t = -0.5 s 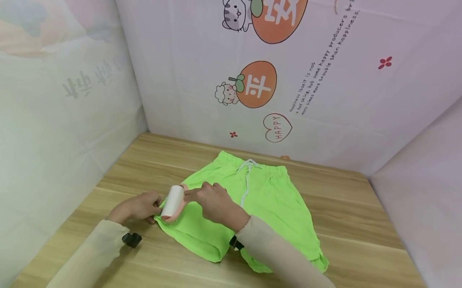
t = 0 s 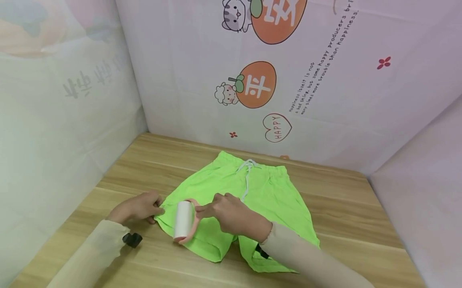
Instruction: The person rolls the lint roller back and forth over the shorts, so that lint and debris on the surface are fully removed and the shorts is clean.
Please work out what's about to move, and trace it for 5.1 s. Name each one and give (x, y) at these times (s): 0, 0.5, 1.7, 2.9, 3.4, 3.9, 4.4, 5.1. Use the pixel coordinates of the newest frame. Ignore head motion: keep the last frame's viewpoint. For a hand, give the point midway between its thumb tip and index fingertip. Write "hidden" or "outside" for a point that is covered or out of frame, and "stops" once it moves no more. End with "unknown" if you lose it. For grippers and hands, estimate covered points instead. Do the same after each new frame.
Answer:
pink lint roller with white roll: (186, 220) (220, 223) (287, 235) (314, 243) (291, 237) (262, 226) (244, 220) (211, 219)
right hand: (216, 215) (250, 215) (320, 232) (349, 239) (325, 234) (294, 220) (274, 212) (237, 213)

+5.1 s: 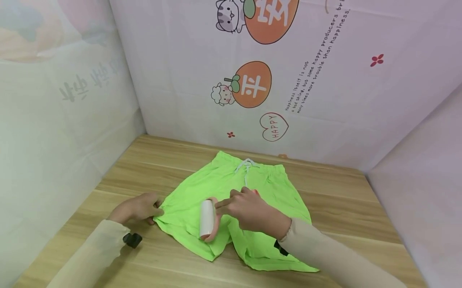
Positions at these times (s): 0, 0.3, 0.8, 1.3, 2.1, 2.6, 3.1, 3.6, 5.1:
pink lint roller with white roll: (209, 218) (200, 217) (187, 213) (173, 209) (180, 206) (223, 198) (269, 195) (290, 205) (276, 196)
left hand: (163, 215) (163, 214) (163, 215) (161, 211) (157, 210) (154, 210) (150, 212) (150, 213) (160, 211)
right hand: (235, 212) (224, 210) (211, 208) (197, 204) (208, 201) (249, 193) (295, 192) (320, 204) (303, 194)

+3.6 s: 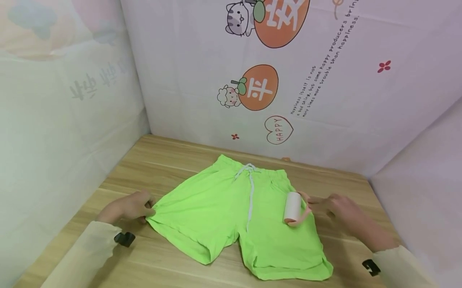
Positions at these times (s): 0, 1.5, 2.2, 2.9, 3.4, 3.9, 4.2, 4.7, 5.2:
pink lint roller with white roll: (295, 208) (281, 198) (244, 192) (222, 181) (212, 175) (202, 172) (191, 172) (176, 165) (228, 152)
neon green shorts: (243, 212) (246, 212) (244, 212) (239, 210) (234, 202) (233, 198) stops
left hand: (155, 213) (165, 212) (164, 214) (164, 214) (164, 213) (159, 212) stops
right hand: (325, 208) (308, 198) (268, 187) (242, 180) (230, 175) (220, 170) (211, 169) (203, 166) (251, 159)

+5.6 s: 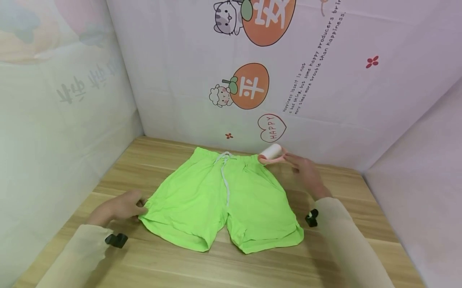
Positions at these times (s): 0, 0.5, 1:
pink lint roller with white roll: (272, 154) (316, 168) (324, 176)
right hand: (294, 163) (335, 180) (341, 188)

